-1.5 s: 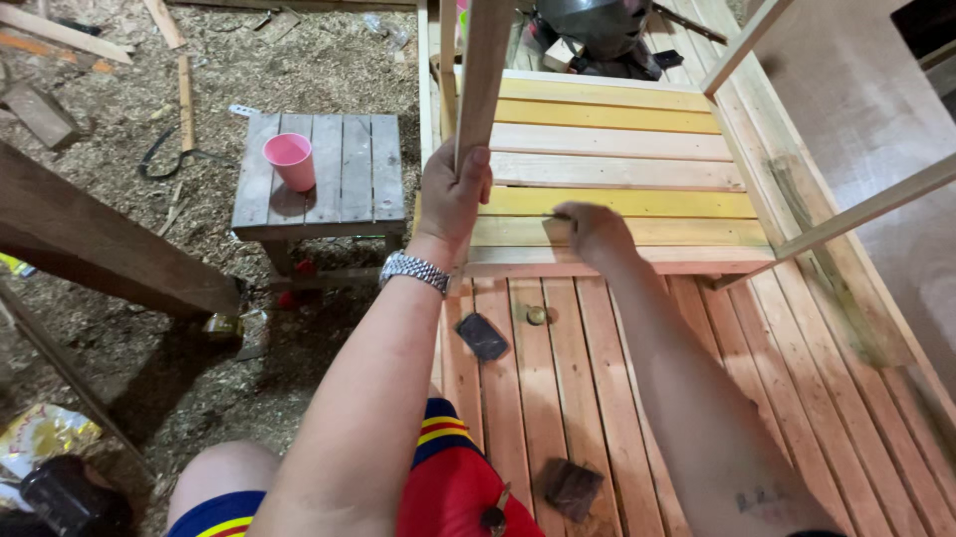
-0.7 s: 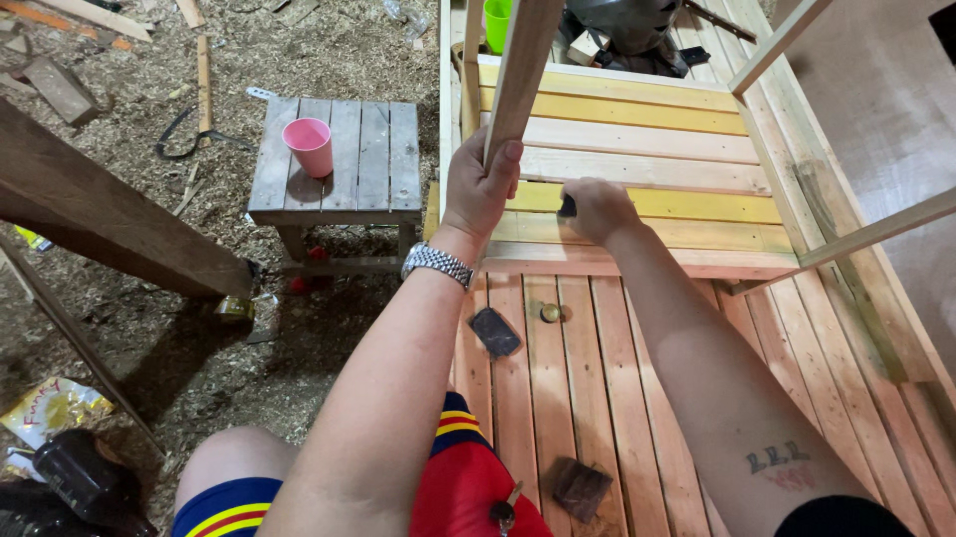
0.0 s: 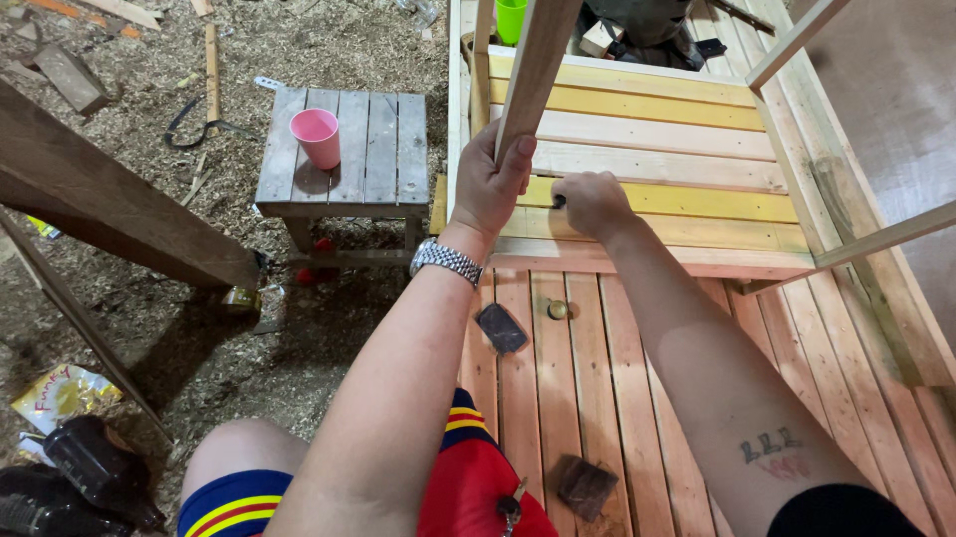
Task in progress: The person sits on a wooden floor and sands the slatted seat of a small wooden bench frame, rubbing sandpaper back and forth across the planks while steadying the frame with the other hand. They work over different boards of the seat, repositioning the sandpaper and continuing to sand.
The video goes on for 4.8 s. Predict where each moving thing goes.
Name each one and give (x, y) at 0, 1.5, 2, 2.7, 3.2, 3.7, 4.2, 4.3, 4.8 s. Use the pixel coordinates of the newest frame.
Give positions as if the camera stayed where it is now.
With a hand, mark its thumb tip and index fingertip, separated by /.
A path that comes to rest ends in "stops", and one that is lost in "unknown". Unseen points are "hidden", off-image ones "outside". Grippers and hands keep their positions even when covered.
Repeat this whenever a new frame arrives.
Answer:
dark folded sandpaper piece: (560, 198) (588, 215) (592, 214) (587, 215) (608, 217) (574, 215) (576, 217) (601, 218) (554, 214)
right hand: (570, 201)/(562, 204) (571, 239)/(566, 213) (568, 230)/(564, 208) (567, 235)/(558, 213) (566, 240)/(568, 216) (540, 236)/(543, 217) (530, 234)/(526, 208) (566, 224)/(570, 199) (562, 210)/(560, 215)

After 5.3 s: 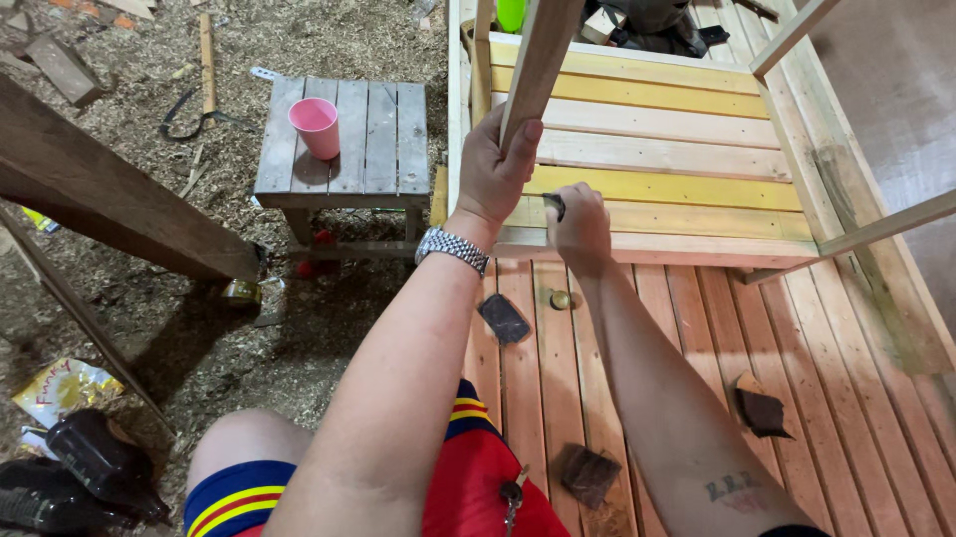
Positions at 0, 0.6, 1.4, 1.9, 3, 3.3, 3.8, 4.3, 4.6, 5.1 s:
dark folded sandpaper piece: (554, 203) (556, 195) (555, 195) hidden (571, 205) (615, 207) (580, 205) (544, 204) stops
left hand: (539, 121)/(540, 129) (542, 122)/(542, 132) (538, 124)/(543, 122) (540, 125)/(544, 119) (517, 123)/(519, 132) (520, 120)/(520, 134) (520, 122)/(519, 135) (523, 120)/(521, 137) (529, 116)/(528, 132) (539, 119)/(542, 127)
right hand: (552, 208)/(555, 199) (560, 200)/(560, 200) (557, 195)/(559, 199) (585, 215)/(581, 217) (560, 220)/(563, 203) (582, 211)/(585, 193) (568, 229)/(574, 205) (543, 230)/(548, 211) (533, 235)/(543, 201) (548, 215)/(540, 198)

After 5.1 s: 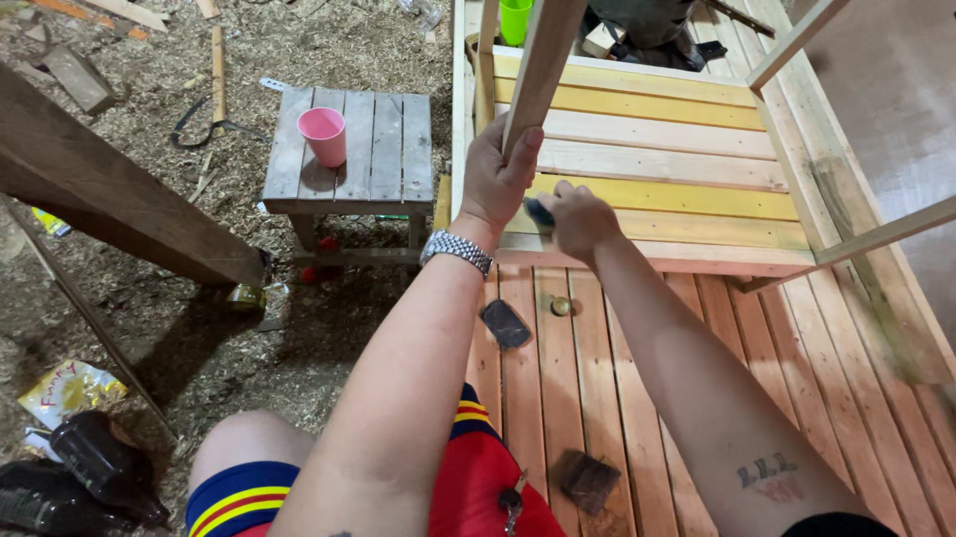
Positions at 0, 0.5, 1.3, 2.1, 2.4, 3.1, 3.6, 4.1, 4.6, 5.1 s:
dark folded sandpaper piece: (539, 213) (541, 197) (525, 210) (534, 214) (517, 218) (560, 214) (589, 211) (604, 214) (579, 221) (581, 205)
right hand: (549, 223)/(542, 206) (549, 205)/(546, 200) (536, 221)/(523, 211) (528, 220)/(528, 216) (512, 233)/(510, 224) (513, 230)/(514, 219) (562, 219)/(562, 212) (567, 224)/(567, 221) (578, 233)/(582, 213) (577, 208)/(580, 206)

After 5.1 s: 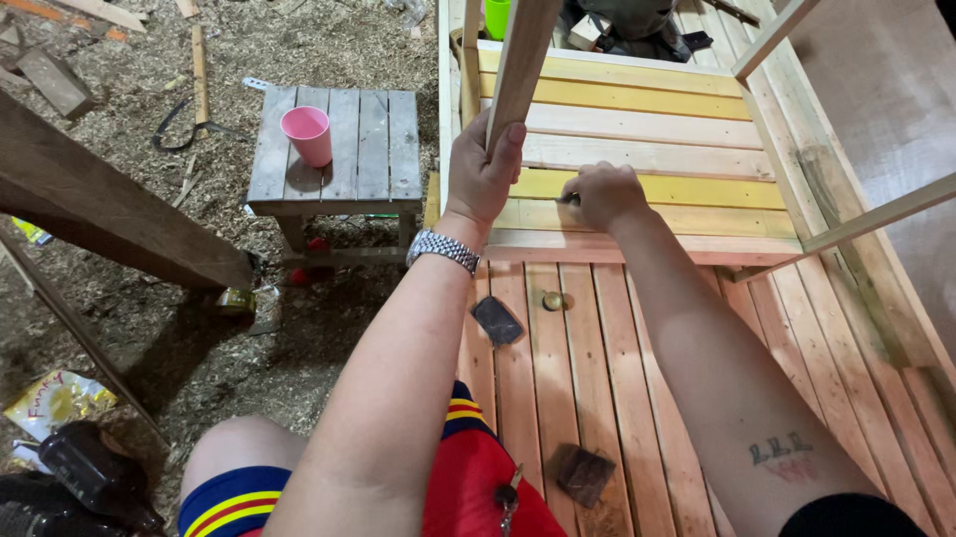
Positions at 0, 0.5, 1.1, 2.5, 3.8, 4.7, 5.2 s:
dark folded sandpaper piece: (571, 198) (571, 195) (558, 208) hidden (557, 205) (603, 210) (603, 208)
left hand: (522, 123)/(526, 123) (519, 131)/(525, 128) (518, 154)/(515, 159) (520, 152)/(515, 160) (516, 154)/(510, 165) stops
right hand: (567, 202)/(570, 200) (580, 190)/(574, 196) (571, 212)/(569, 216) (540, 226)/(539, 205) (544, 226)/(541, 218) (569, 218)/(582, 202) (587, 218)/(591, 204)

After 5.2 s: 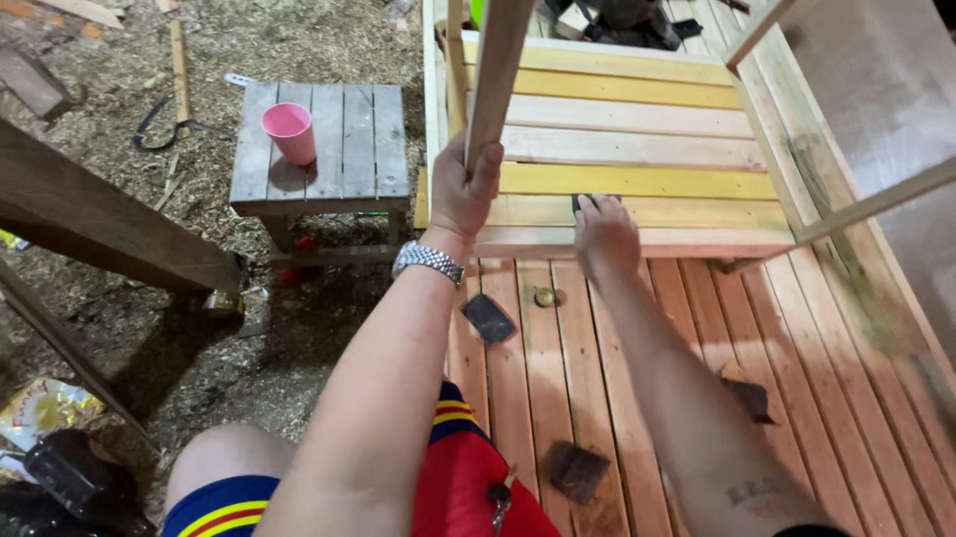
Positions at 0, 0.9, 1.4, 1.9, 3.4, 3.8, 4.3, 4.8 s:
dark folded sandpaper piece: (595, 201) (599, 203) (622, 209) (613, 213) (559, 210) (591, 207) (643, 213) (635, 224)
left hand: (499, 147)/(497, 157) (501, 145)/(499, 157) (501, 147)/(501, 150) (495, 142)/(492, 158) (505, 265)/(515, 205) (498, 267)/(523, 214) (494, 247)/(516, 206) (496, 264)/(512, 212)
right hand: (579, 212)/(582, 198) (582, 209)/(592, 190) (595, 226)/(607, 203) (592, 240)/(594, 210) (561, 250)/(560, 223) (573, 239)/(581, 215) (616, 236)/(634, 215) (597, 242)/(617, 217)

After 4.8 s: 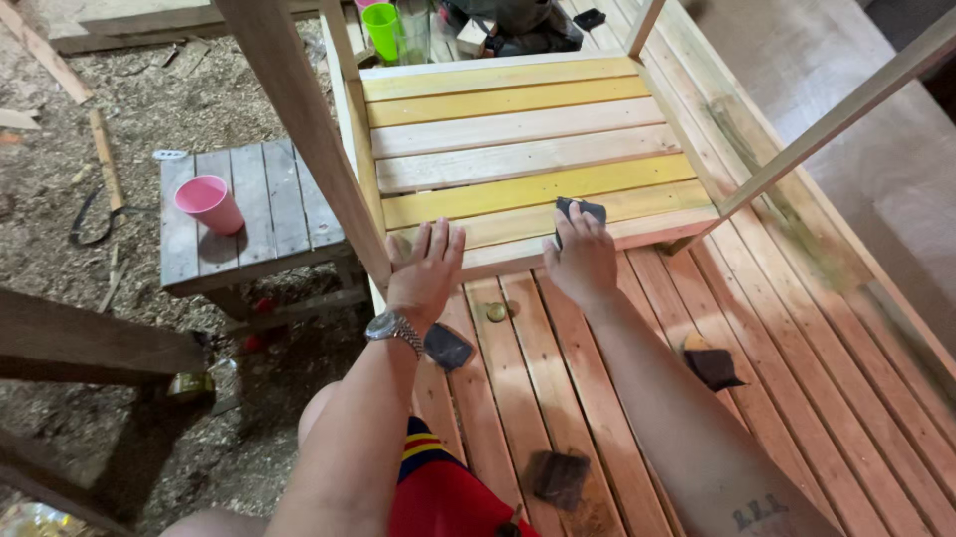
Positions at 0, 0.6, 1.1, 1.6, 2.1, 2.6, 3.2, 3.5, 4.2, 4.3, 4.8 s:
dark folded sandpaper piece: (580, 215) (601, 194) (568, 197) (563, 221) (524, 232) (595, 207) (593, 216) (583, 237) (618, 229) (608, 230) (574, 229)
slatted wooden bench frame: (529, 157) (532, 150) (510, 146) (506, 166) stops
left hand: (454, 284)/(457, 230) (443, 256)/(456, 213) (415, 276)/(414, 205) (408, 258)/(419, 220) (470, 315)/(461, 241) (428, 295)/(410, 251) (441, 318)/(436, 264) (439, 318)/(433, 263) (359, 281)/(340, 291) (353, 274)/(318, 293) (340, 259)/(327, 270)
right hand: (549, 241)/(563, 212) (577, 215)/(583, 191) (537, 217)/(548, 194) (539, 244)/(546, 218) (501, 259)/(510, 228) (571, 229)/(572, 200) (558, 241)/(566, 207) (561, 265)/(562, 234) (583, 249)/(596, 219) (570, 255)/(581, 225) (532, 283)/(542, 223)

